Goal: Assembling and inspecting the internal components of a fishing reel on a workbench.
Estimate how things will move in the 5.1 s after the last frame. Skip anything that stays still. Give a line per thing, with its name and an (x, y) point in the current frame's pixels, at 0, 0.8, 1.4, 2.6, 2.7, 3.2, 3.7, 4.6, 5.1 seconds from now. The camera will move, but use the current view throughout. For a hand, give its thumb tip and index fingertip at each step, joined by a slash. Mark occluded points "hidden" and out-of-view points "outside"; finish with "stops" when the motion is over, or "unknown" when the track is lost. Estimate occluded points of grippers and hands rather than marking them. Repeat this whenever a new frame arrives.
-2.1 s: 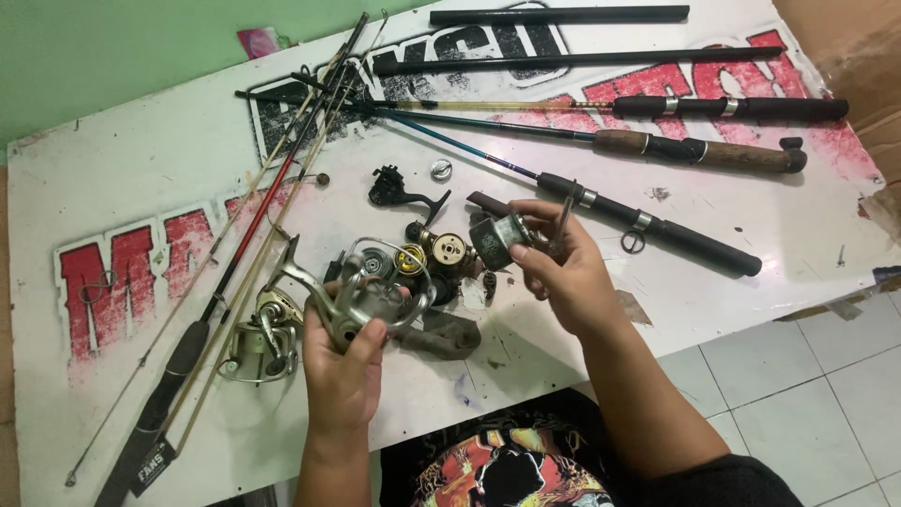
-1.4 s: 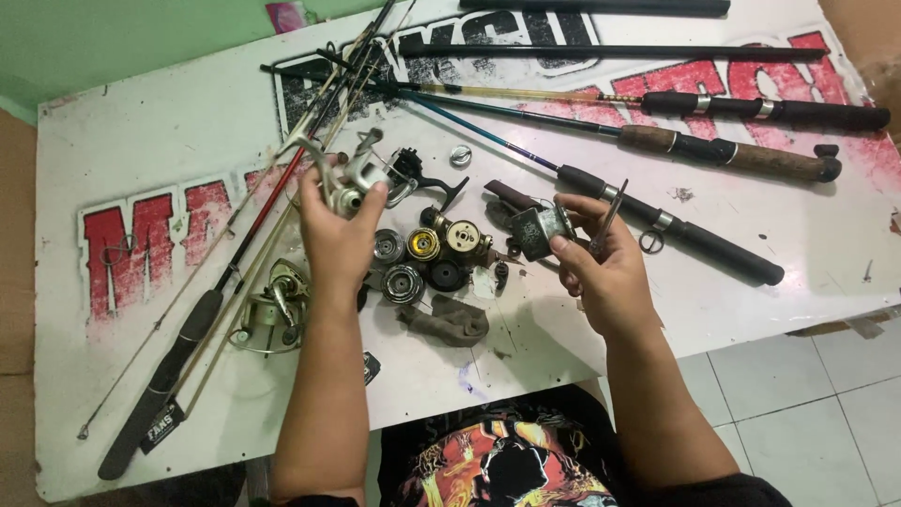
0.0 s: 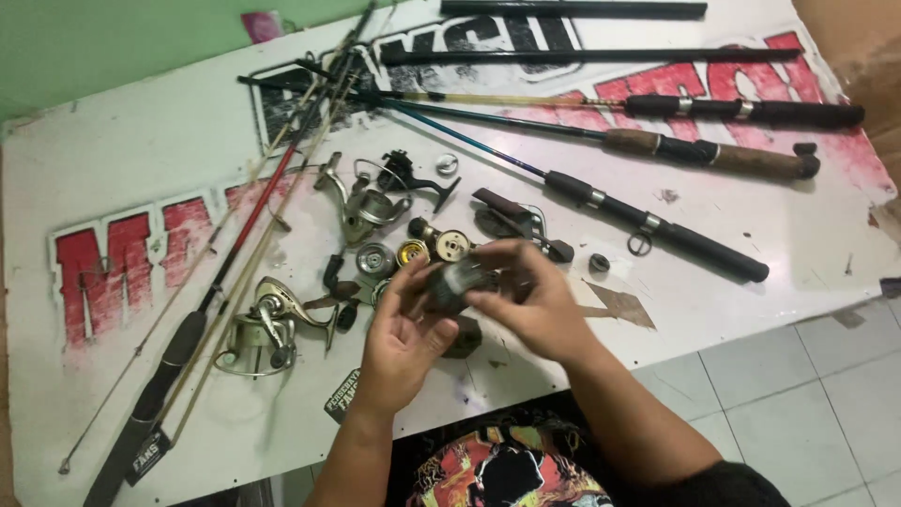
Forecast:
dark reel spool with silver rim: (458, 283) (366, 288) (360, 296) (415, 316) (406, 308) (412, 310) (410, 289) (409, 300) (408, 300)
gray-brown cloth: (462, 338) (462, 338) (423, 341) (341, 413) (309, 443) (346, 398) (336, 413) (317, 442) (258, 391)
long flat metal tool: (507, 279) (524, 241) (495, 220) stops
left hand: (454, 327)/(420, 260) (367, 316)/(343, 268) (347, 325)/(345, 265) (441, 325)/(406, 293) (437, 317)/(390, 285) (442, 316)/(404, 278) (432, 310)/(399, 262) (424, 320)/(398, 280) (421, 318)/(401, 284)
right hand: (464, 302)/(476, 248) (530, 271)/(525, 246) (451, 351)/(450, 316) (449, 293)/(450, 277) (448, 304)/(449, 289) (454, 289)/(455, 276) (440, 295)/(440, 273) (435, 313)/(430, 282) (426, 307)/(431, 283)

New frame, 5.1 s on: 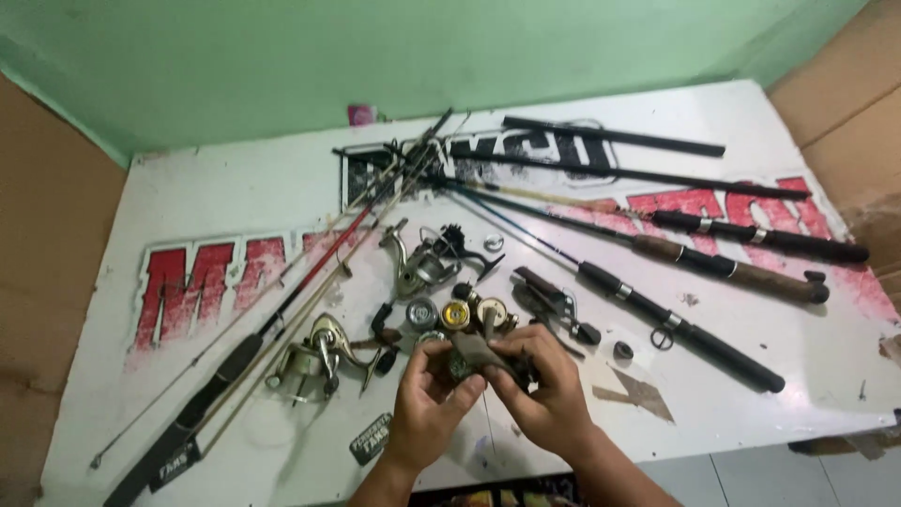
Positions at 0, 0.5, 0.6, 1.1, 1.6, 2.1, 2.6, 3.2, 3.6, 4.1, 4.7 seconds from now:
dark reel spool with silver rim: (465, 363) (457, 359) (457, 361) (472, 364) (465, 362) (452, 359) (453, 359) (457, 349) (453, 357) (458, 361) (418, 362)
gray-brown cloth: (484, 353) (484, 353) (482, 352) (499, 352) (491, 350) (483, 350) (490, 346) (487, 359) (482, 352) (486, 351) (450, 371)
left hand: (477, 381)/(459, 349) (461, 369)/(455, 347) (472, 371)/(463, 352) (489, 381)/(470, 342) (485, 381)/(461, 344) (465, 366)/(456, 344) (440, 366)/(445, 344) (467, 371)/(446, 321) (474, 384)/(445, 334) (476, 372)/(463, 329) (436, 366)/(423, 338)
right hand: (490, 368)/(496, 348) (490, 376)/(500, 357) (496, 373)/(504, 354) (501, 366)/(512, 353) (497, 366)/(503, 347) (491, 373)/(497, 345) (510, 351)/(510, 342) (488, 381)/(488, 360) (500, 360)/(493, 341) (490, 368)/(484, 346) (561, 345)/(556, 318)

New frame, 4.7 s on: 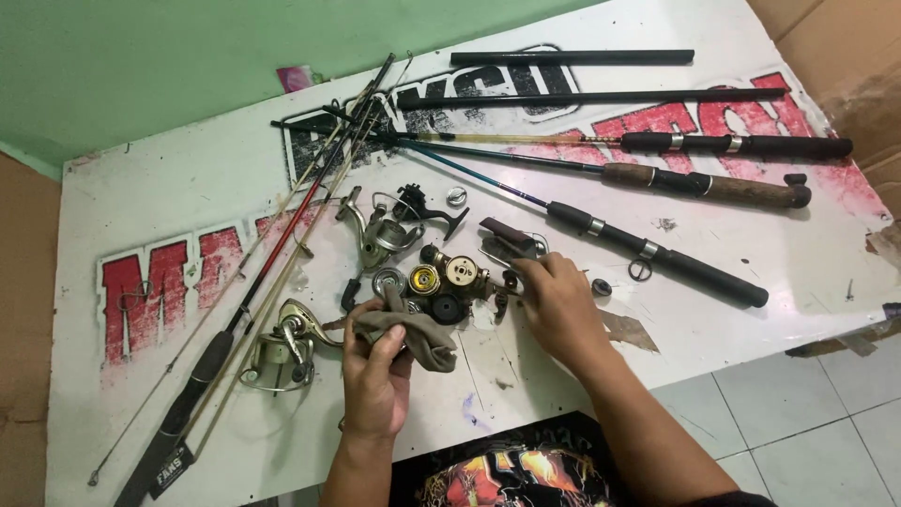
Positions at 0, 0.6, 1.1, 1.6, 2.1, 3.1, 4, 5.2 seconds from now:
dark reel spool with silver rim: (377, 332) (398, 333) (425, 322) (426, 334) (438, 316) (438, 328) (430, 327) (417, 316)
gray-brown cloth: (412, 335) (422, 317) (450, 312) (450, 305) (464, 310) (470, 311) (464, 314) (451, 319)
long flat metal tool: (510, 258) (472, 310) stops
left hand: (395, 333)/(380, 306) (424, 335)/(402, 304) (437, 340)/(413, 288) (452, 358)/(417, 304) (448, 345)/(424, 286) (445, 353)/(430, 308) (435, 353)/(420, 294) (420, 337)/(405, 298)
right hand: (526, 289)/(518, 262) (436, 347)/(423, 316) (452, 320)/(441, 300) (449, 333)/(440, 317) (468, 312)/(459, 294) (462, 314)/(445, 297) (479, 320)/(452, 299) (452, 333)/(439, 321)

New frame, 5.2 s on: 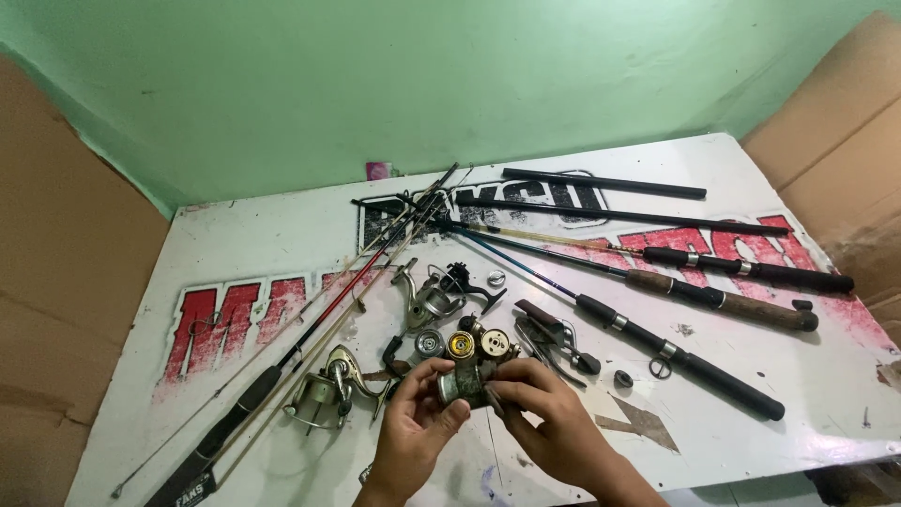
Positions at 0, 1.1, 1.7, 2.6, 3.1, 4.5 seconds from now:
gray-brown cloth: (496, 389) (504, 403) (508, 403) (500, 406) (487, 379) (499, 396)
left hand: (465, 403)/(453, 368) (471, 407)/(460, 376) (479, 416)/(466, 371) (478, 420)/(456, 375) (460, 404)/(444, 371) (472, 410)/(444, 359)
right hand: (495, 401)/(485, 388) (480, 423)/(483, 399) (485, 423)/(486, 399) (484, 414)/(482, 401) (504, 394)/(495, 376) (487, 402)/(487, 386)

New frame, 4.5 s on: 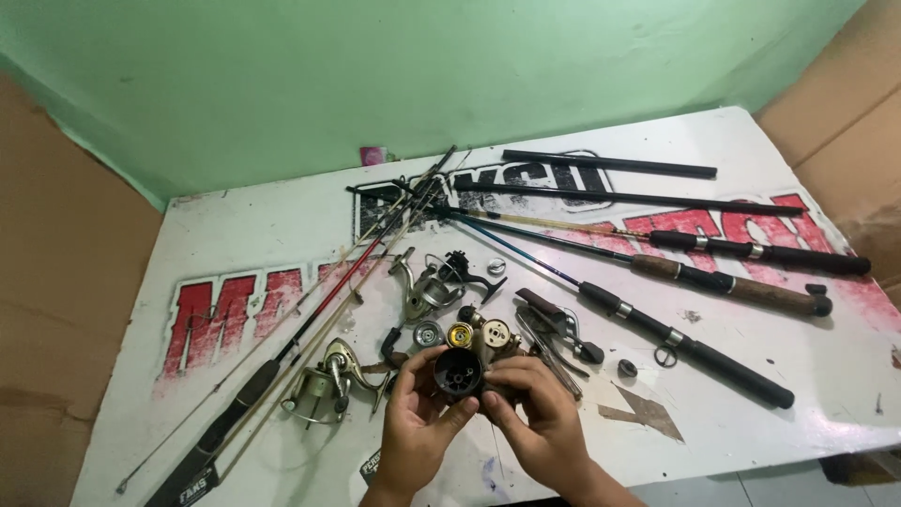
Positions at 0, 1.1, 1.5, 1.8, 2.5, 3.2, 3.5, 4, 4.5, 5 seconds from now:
gray-brown cloth: (501, 389) (494, 366) (480, 365) (480, 363) (508, 388) (510, 385) (508, 389) (518, 384) (508, 393) (513, 387)
left hand: (474, 402)/(445, 350) (471, 402)/(456, 354) (467, 390)/(455, 346) (474, 392)/(448, 349) (484, 405)/(465, 357) (483, 399)/(465, 353) (476, 400)/(461, 352) (481, 407)/(467, 364) (473, 396)/(457, 352) (484, 405)/(466, 362)

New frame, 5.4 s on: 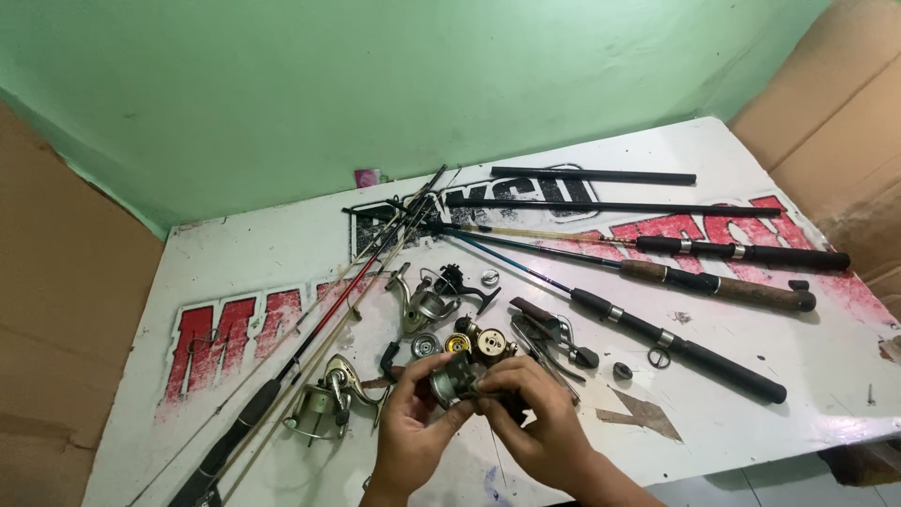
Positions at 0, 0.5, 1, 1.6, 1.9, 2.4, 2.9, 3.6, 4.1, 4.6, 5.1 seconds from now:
left hand: (471, 405)/(451, 359) (480, 407)/(465, 363) (463, 396)/(447, 355) (456, 394)/(441, 357) (454, 395)/(437, 357) (457, 397)/(446, 360) (449, 392)/(443, 361) (454, 396)/(441, 354) stops

